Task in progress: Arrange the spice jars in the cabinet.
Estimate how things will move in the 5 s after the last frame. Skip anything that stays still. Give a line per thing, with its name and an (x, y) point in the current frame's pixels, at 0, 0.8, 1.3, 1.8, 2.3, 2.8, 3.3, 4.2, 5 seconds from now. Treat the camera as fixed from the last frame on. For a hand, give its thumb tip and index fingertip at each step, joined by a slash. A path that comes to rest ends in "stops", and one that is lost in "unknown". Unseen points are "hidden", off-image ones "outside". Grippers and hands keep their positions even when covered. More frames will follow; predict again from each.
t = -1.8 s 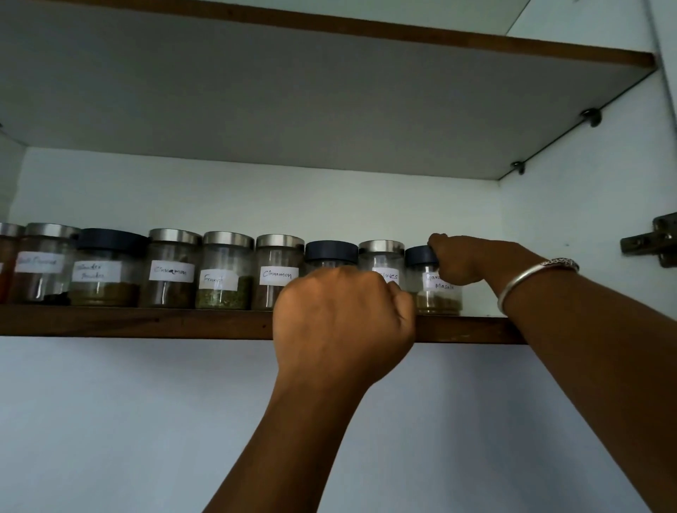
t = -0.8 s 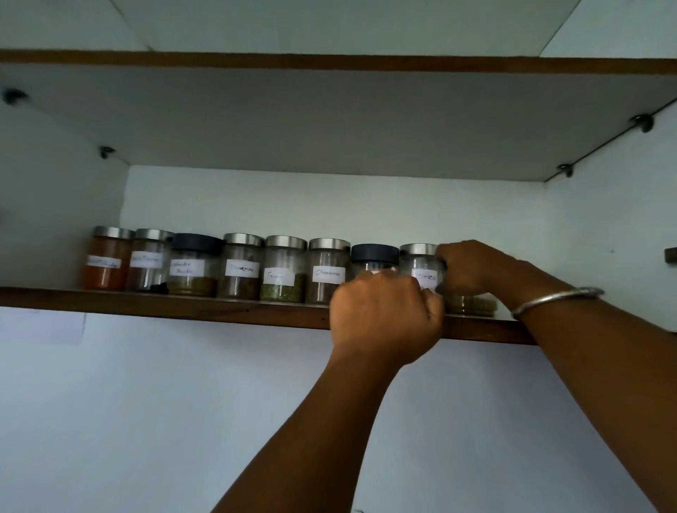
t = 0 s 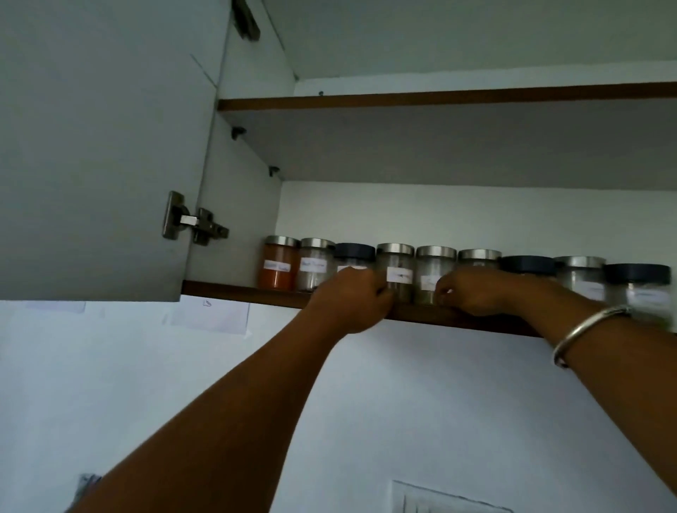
left hand: (395, 283)/(380, 304) (305, 268)/(299, 286) (305, 268)/(292, 288) (305, 266)/(294, 290) (385, 276)/(378, 297) (452, 286)/(438, 303) (576, 293)/(538, 316) (667, 304)/(619, 331) (469, 294)/(433, 309)
right hand: (436, 295)/(436, 300) (403, 259)/(389, 251) (400, 261)/(379, 243) (442, 273)/(425, 250) (465, 259)/(437, 239) (502, 267)/(470, 243) (579, 282)/(541, 246) (668, 290)/(625, 260) (432, 295)/(425, 243)

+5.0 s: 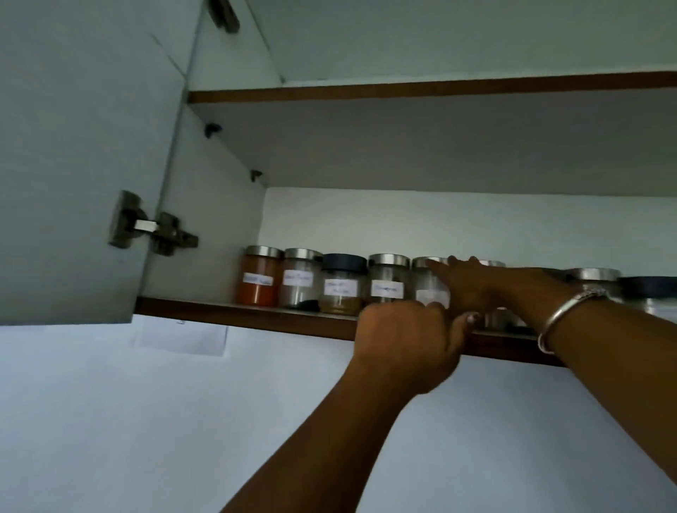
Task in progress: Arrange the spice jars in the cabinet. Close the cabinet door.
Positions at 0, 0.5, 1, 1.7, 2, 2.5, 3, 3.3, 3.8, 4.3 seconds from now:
left-hinged wooden cabinet door: (79, 159) (79, 159) (79, 159) (79, 159) (79, 159) (79, 159) (79, 159) (79, 159) (79, 159) outside
red chilli powder jar: (259, 276) (259, 276) (259, 276) (252, 276) (249, 275) (229, 270) stops
left hand: (479, 314)/(435, 331) (252, 289)/(240, 309) (246, 288)/(237, 313) (245, 292)/(244, 312) (247, 292)/(239, 314) (242, 284)/(246, 306) (229, 330)/(227, 305) (94, 380)/(112, 279) unknown
right hand: (432, 313)/(423, 254) (296, 280)/(287, 241) (301, 266)/(297, 255) (278, 272)/(250, 248) (280, 276)/(250, 247) (274, 298)/(276, 284) (231, 345)/(273, 306) (91, 405)/(207, 272) unknown

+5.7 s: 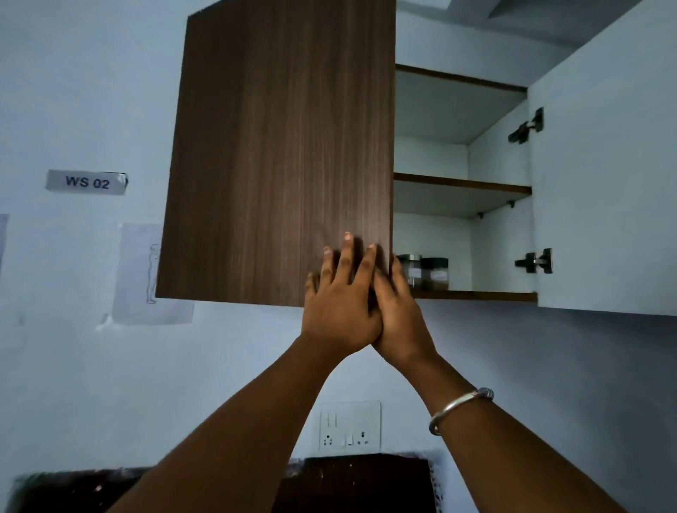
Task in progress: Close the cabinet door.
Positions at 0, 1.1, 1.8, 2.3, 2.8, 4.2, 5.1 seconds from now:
left-hinged wooden cabinet door: (284, 148) (272, 195) (291, 194) stops
right-hinged wooden cabinet door: (608, 169) (608, 169) (608, 169) (608, 169) (608, 169) (557, 184) (488, 225)
left hand: (386, 298)/(373, 239) (374, 321)/(363, 286) (379, 357)/(381, 299) (555, 387)/(549, 304) outside outside (421, 303)/(433, 270)
right hand: (357, 284)/(374, 248) (357, 328)/(367, 295) (384, 333)/(399, 286) (532, 354)/(552, 294) outside (671, 306)/outside (420, 302)/(425, 283)

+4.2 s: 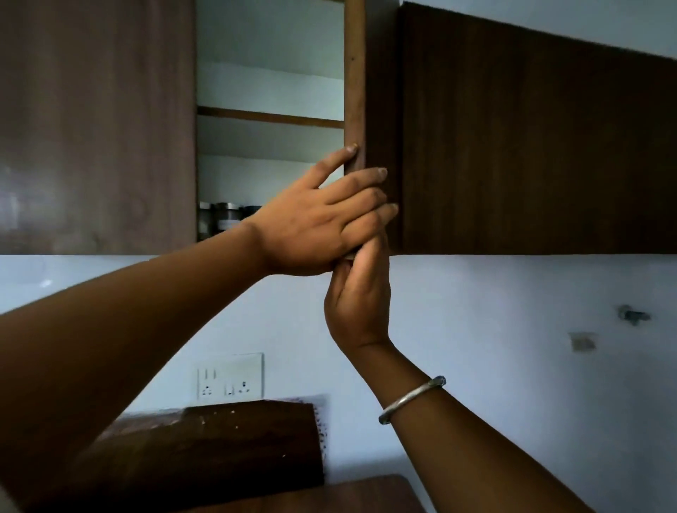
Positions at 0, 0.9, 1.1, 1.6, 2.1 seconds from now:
right-hinged wooden cabinet door: (372, 116) (301, 173) (293, 183) (289, 193) (299, 187)
left hand: (369, 234)/(388, 202) (214, 252)/(225, 216) (212, 249)/(221, 220) (212, 253)/(222, 223) (210, 278)/(219, 231)
right hand: (344, 240)/(367, 205) (201, 250)/(218, 231) (202, 250)/(219, 233) (204, 256)/(217, 237) (196, 269)/(212, 236)

